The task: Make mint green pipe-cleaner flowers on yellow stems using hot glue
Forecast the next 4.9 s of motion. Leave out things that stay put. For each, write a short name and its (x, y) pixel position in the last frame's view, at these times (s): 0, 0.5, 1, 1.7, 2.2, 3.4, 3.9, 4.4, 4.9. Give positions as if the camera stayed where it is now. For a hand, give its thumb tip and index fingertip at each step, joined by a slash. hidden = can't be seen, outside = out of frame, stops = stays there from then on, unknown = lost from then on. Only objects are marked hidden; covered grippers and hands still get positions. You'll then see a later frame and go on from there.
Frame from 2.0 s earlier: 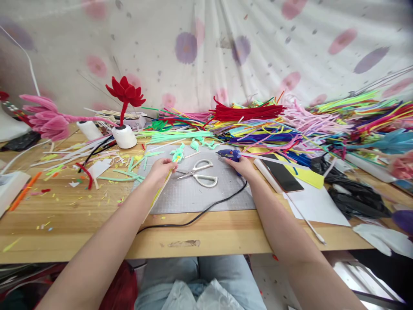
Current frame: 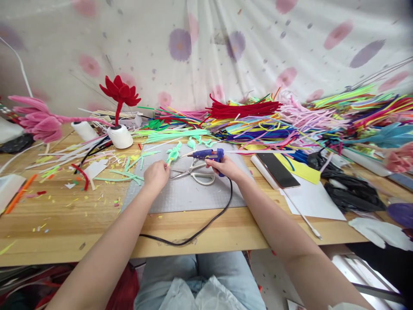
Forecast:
blue hot glue gun: (210, 155) (201, 153) stops
yellow pipe-cleaner stem: (166, 169) (167, 192) (168, 194) (166, 194) (166, 193) (161, 191) (162, 191) (159, 189) (167, 192)
left hand: (169, 167)/(168, 169) (179, 161)/(176, 164) (179, 163)/(178, 165) (177, 163)/(177, 165) (176, 164)/(179, 165) (177, 166)/(178, 162) (177, 166)/(178, 160) (176, 162)/(177, 160) (179, 163)/(177, 165)
right hand: (205, 160)/(207, 166) (195, 158)/(198, 159) (194, 159)/(197, 161) (195, 160)/(198, 163) stops

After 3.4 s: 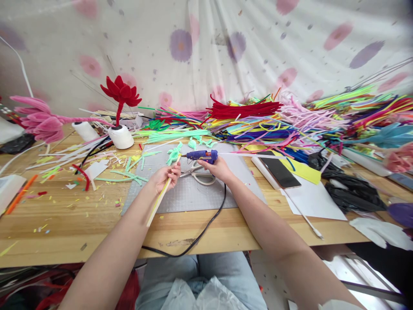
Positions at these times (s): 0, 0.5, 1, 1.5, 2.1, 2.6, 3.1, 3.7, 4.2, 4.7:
blue hot glue gun: (204, 156) (204, 156) (206, 153) (205, 155) (203, 155) (203, 154) (211, 150) (231, 154) stops
yellow pipe-cleaner stem: (163, 191) (164, 191) (161, 190) (169, 192) (168, 193) (168, 192) (168, 189) (154, 152) (181, 174) (194, 172)
left hand: (179, 166)/(179, 162) (179, 166)/(180, 160) (177, 162)/(178, 160) (181, 163)/(179, 165) (180, 163)/(178, 164) (181, 162)/(178, 164) (180, 160)/(176, 162) (160, 148)/(157, 149) (184, 148)/(181, 151) (175, 163)/(169, 162)
right hand: (198, 161)/(202, 164) (198, 160)/(202, 164) (200, 158)/(204, 163) (199, 160)/(203, 164) (197, 161)/(199, 161) (197, 160)/(200, 161) (206, 155)/(209, 159) (228, 164)/(237, 158) (179, 159)/(180, 164) (188, 155)/(187, 160)

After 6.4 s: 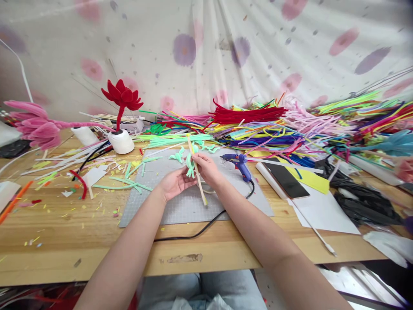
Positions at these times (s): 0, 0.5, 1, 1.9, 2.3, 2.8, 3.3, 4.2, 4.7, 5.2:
yellow pipe-cleaner stem: (197, 172) (197, 174) (190, 172) (193, 179) (194, 182) stops
mint green pipe-cleaner flower: (190, 166) (189, 165) (166, 154) (168, 154) (167, 154) (165, 153) (167, 151) stops
left hand: (187, 167)/(193, 168) (194, 171)/(196, 172) (171, 157)/(173, 158) (173, 157)/(176, 158) (173, 156)/(175, 159) (171, 154)/(173, 158) (172, 156)/(177, 154) (170, 156)/(177, 154) (171, 155)/(177, 157) (175, 160)/(176, 159)
right hand: (192, 156)/(192, 162) (189, 159)/(189, 165) (184, 165)/(189, 175) (182, 171)/(185, 179) stops

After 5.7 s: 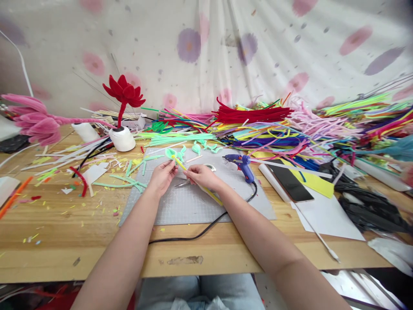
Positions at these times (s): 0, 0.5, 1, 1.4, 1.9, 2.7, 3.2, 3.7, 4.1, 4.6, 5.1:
blue hot glue gun: (241, 162) (241, 162) (241, 161) (241, 161) (203, 155) (199, 157) (198, 155) (215, 150) (216, 155) stops
yellow pipe-cleaner stem: (197, 182) (197, 182) (197, 181) (197, 180) (198, 182) (205, 185) (194, 188) (179, 181) (180, 184) stops
mint green pipe-cleaner flower: (170, 154) (169, 156) (168, 155) (167, 156) (171, 159) (179, 159) (183, 159) (187, 159) stops
left hand: (177, 161)/(176, 162) (177, 163)/(176, 162) (177, 162)/(176, 162) (178, 163)/(176, 163) (180, 164)/(178, 164) (179, 164)/(178, 163) (191, 166)/(186, 169) (185, 170)/(184, 168) (187, 173)/(186, 171) stops
right hand: (182, 171)/(188, 179) (228, 180)/(230, 183) unknown

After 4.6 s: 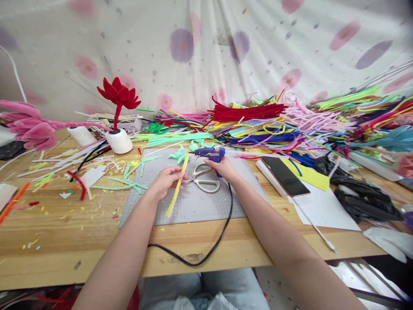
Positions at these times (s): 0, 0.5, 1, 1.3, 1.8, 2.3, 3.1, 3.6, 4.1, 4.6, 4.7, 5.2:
blue hot glue gun: (212, 154) (213, 155) (212, 154) (212, 155) (211, 155) (212, 155) (212, 155) (212, 155) (212, 155) (233, 151) (231, 154) (233, 157)
yellow pipe-cleaner stem: (178, 185) (179, 185) (179, 186) (178, 186) (177, 186) (177, 185) (176, 184) (176, 184) (175, 184) (169, 177) (166, 176) (165, 180)
left hand: (187, 174)/(184, 171) (187, 174)/(185, 172) (187, 175)/(184, 171) (188, 175)/(183, 172) (186, 175)/(183, 172) (185, 174)/(186, 172) (183, 172)/(187, 171) (183, 171)/(187, 171) (183, 171)/(187, 170) (173, 166)/(175, 165) (171, 164)/(173, 165) (168, 163)/(171, 158)
right hand: (203, 160)/(212, 165) (204, 161)/(212, 165) (204, 161)/(212, 166) (204, 162)/(211, 165) (204, 162)/(210, 166) (204, 161)/(210, 165) (204, 161)/(210, 166) (205, 161)/(211, 165) (204, 162)/(211, 165) (227, 158)/(231, 158) (226, 160)/(232, 160) (207, 170)/(211, 169)

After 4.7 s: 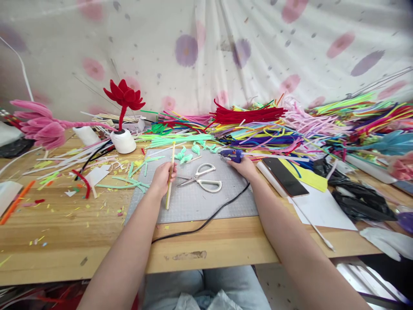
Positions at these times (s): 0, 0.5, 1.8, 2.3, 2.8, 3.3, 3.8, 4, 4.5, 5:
yellow pipe-cleaner stem: (170, 176) (169, 179) (153, 181) (159, 176) (157, 174) (156, 174) (157, 176) (162, 180) (172, 182) (175, 197)
mint green pipe-cleaner flower: (187, 158) (187, 158) (197, 162) (199, 164) (199, 165) (198, 166) (196, 166) (195, 166) (196, 165) (196, 163)
left hand: (175, 164)/(177, 165) (172, 163)/(175, 158) (185, 169)/(184, 157) (188, 169)/(188, 161) (188, 167)/(187, 165) (189, 168)/(187, 164) (190, 168)/(189, 164) (185, 160)/(188, 157) (196, 164)/(195, 169) (194, 169)/(198, 168)
right hand: (227, 161)/(233, 161) (210, 170)/(214, 170) (201, 166)/(200, 166) (198, 168)/(199, 169) (197, 170)/(200, 170) (198, 169)/(200, 169) (198, 169)/(193, 163) (199, 169)/(193, 164) (201, 166)/(194, 164) (201, 164)/(196, 159)

